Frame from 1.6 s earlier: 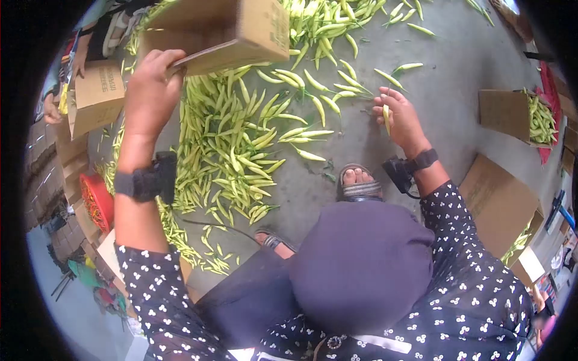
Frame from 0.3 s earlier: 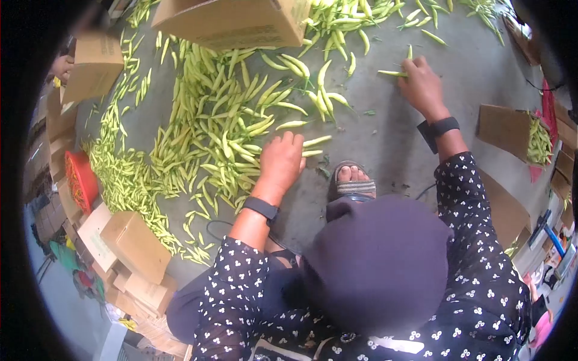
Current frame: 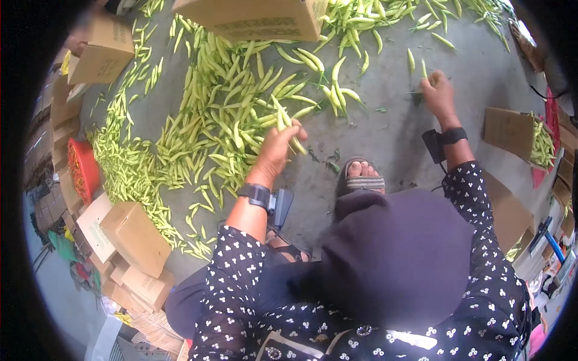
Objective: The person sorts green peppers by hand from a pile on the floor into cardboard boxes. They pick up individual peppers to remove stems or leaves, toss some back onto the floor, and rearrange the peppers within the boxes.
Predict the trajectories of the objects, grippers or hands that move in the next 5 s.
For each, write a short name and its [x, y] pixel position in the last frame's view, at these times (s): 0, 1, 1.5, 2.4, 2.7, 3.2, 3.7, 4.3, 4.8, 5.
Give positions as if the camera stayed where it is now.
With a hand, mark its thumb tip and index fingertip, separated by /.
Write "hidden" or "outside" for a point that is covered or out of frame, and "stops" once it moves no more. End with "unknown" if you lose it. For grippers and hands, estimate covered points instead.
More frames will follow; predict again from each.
small handful of green peppers: [287, 125] [295, 109] [296, 105] outside hidden hidden hidden hidden hidden hidden
small handful of green peppers: [426, 76] [405, 60] [369, 69] [362, 68] outside hidden hidden hidden hidden hidden
single green pepper: hidden hidden hidden hidden hidden hidden [406, 147] [439, 183] [411, 173] [368, 160]
left hand: [297, 132]/[298, 125] [294, 120]/[293, 102] [298, 111]/[290, 104] unknown
right hand: [422, 80]/[427, 76] [400, 65]/[405, 60] [371, 77]/[378, 64] [363, 80]/[363, 60] outside outside [416, 136]/[415, 129] [436, 183]/[440, 178] [401, 123]/[406, 107] [314, 84]/[304, 57]

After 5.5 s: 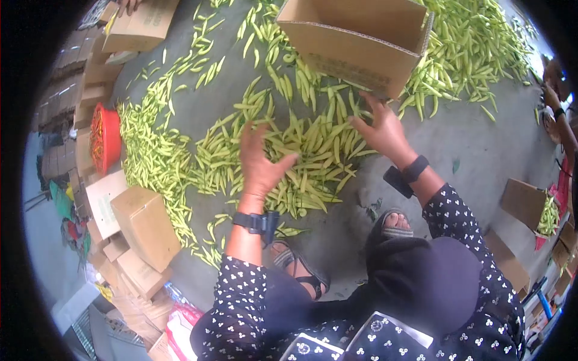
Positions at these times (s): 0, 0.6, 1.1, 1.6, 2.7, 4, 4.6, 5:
large bunch of green peppers: [316, 143] [318, 147] [326, 135] [366, 8] [353, 50] stops
single green pepper: hidden hidden hidden hidden [363, 123] [431, 177] [462, 217] [462, 240]
left hand: [297, 159]/[274, 125] [331, 177]/[295, 139] [348, 164]/[312, 130] unknown
right hand: [353, 120]/[365, 92] [324, 156]/[331, 123] [328, 156]/[336, 121] unknown

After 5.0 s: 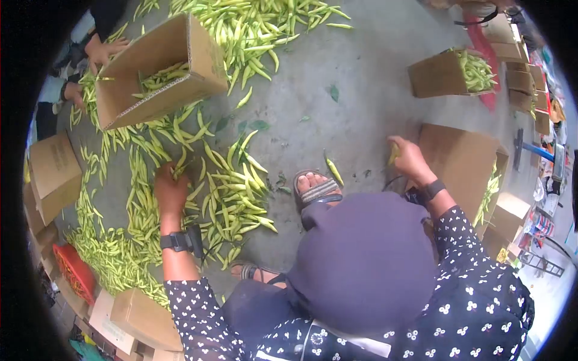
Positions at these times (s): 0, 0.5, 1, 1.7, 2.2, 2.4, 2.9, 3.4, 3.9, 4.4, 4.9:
brown cardboard box with green print: [144, 319] [144, 319] [144, 319] [143, 328] [144, 328] [141, 327] hidden [209, 8] [221, 36] stops
small handful of green peppers: [177, 170] [144, 157] [90, 47] hidden hidden hidden hidden hidden hidden hidden hidden
loose heap of green peppers: hidden hidden hidden hidden hidden hidden [151, 339] [150, 304] [141, 281] [151, 256] hidden
left hand: [182, 176]/[173, 164] [150, 163]/[136, 150] [105, 68]/[84, 53] [170, 335]/[174, 345] [176, 340]/[174, 333] [182, 325]/[176, 324] [94, 320]/[57, 299] [155, 301]/[153, 313] [139, 279]/[136, 281] [183, 298]/[183, 306] [239, 350]/[236, 340]
right hand: [398, 151]/[392, 133] [388, 164]/[387, 158] [388, 142]/[389, 138] [151, 129]/[151, 127] [116, 292]/[109, 292] [126, 285]/[114, 283] unknown

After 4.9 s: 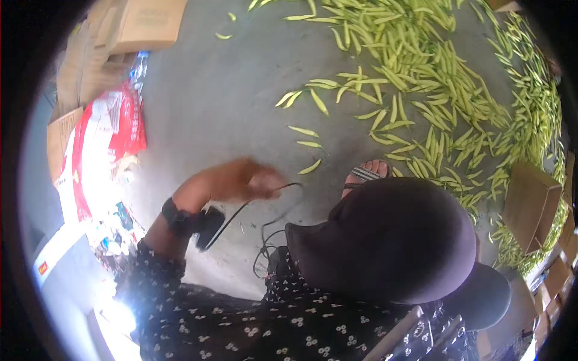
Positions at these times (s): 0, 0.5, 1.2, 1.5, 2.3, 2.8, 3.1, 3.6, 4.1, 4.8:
single green pepper: [310, 168] [346, 138] hidden hidden hidden hidden hidden hidden hidden hidden
large bunch of green peppers: hidden hidden hidden [452, 125] [463, 158] [493, 178] [559, 224] [538, 211] [535, 206] [535, 206]
left hand: [272, 195]/[282, 179] [347, 151]/[340, 130] [428, 117]/[429, 80] [451, 85]/[473, 52] [458, 184]/[488, 155] [490, 209]/[524, 196] unknown
right hand: [462, 235]/[465, 229] [457, 228]/[465, 221] [466, 192]/[478, 185] [469, 193]/[486, 189] [479, 182]/[490, 171] [504, 210]/[516, 195] unknown

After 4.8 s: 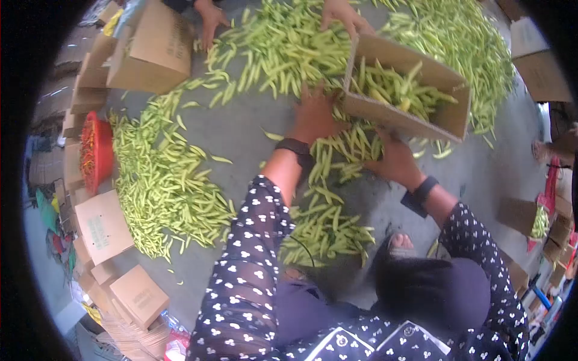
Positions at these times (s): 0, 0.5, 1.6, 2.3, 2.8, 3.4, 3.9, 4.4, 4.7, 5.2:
large bunch of green peppers: [348, 144] [330, 183] [368, 133] [414, 94] [411, 102] [411, 102] [411, 102] [411, 102] hidden hidden
large bunch of green peppers: hidden hidden hidden [342, 229] [342, 229] [331, 231] [346, 209] [402, 189] [511, 125] [459, 105]
left hand: [344, 126]/[337, 91] [307, 214]/[305, 160] [371, 184]/[383, 130] [407, 98]/[405, 69] [363, 118]/[356, 84] [314, 265]/[319, 226] [334, 220]/[337, 182] [376, 186]/[406, 150] [473, 89]/[537, 87] [422, 109]/[434, 70]
right hand: [368, 165]/[378, 124] [359, 200]/[366, 158] [383, 167]/[395, 118] [430, 125]/[439, 92] [429, 107]/[439, 86] [356, 250]/[349, 204] [354, 217]/[354, 182] [397, 199]/[402, 155] [489, 119]/[507, 63] [517, 102]/[489, 85]

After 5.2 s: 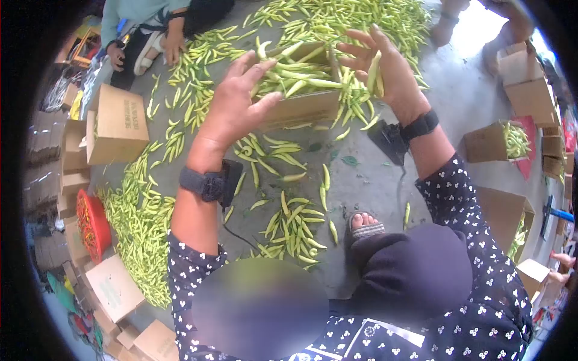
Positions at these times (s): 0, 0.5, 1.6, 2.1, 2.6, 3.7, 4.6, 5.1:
large bunch of green peppers: [294, 72] [308, 72] [306, 77] [308, 76] [292, 74] [292, 74] [298, 77] [288, 78]
single pale green pepper: [373, 70] [365, 106] [370, 88] [376, 94] [361, 96] [317, 84] hidden hidden
single green pepper: [379, 83] [377, 117] [374, 99] [373, 110] [366, 106] [428, 220] hidden hidden
left hand: [277, 94]/[274, 60] [297, 92]/[288, 80] [302, 102]/[293, 96] [300, 101]/[292, 94] [352, 108]/[340, 99] [317, 100]/[320, 91] [303, 110]/[304, 92] [256, 200]/[241, 179]
right hand: [365, 29]/[345, 36] [393, 77]/[362, 78] [383, 81]/[378, 62] [387, 100]/[384, 63] [367, 96]/[361, 58] [437, 185]/[431, 174] [333, 94]/[326, 96] [335, 168]/[344, 140]

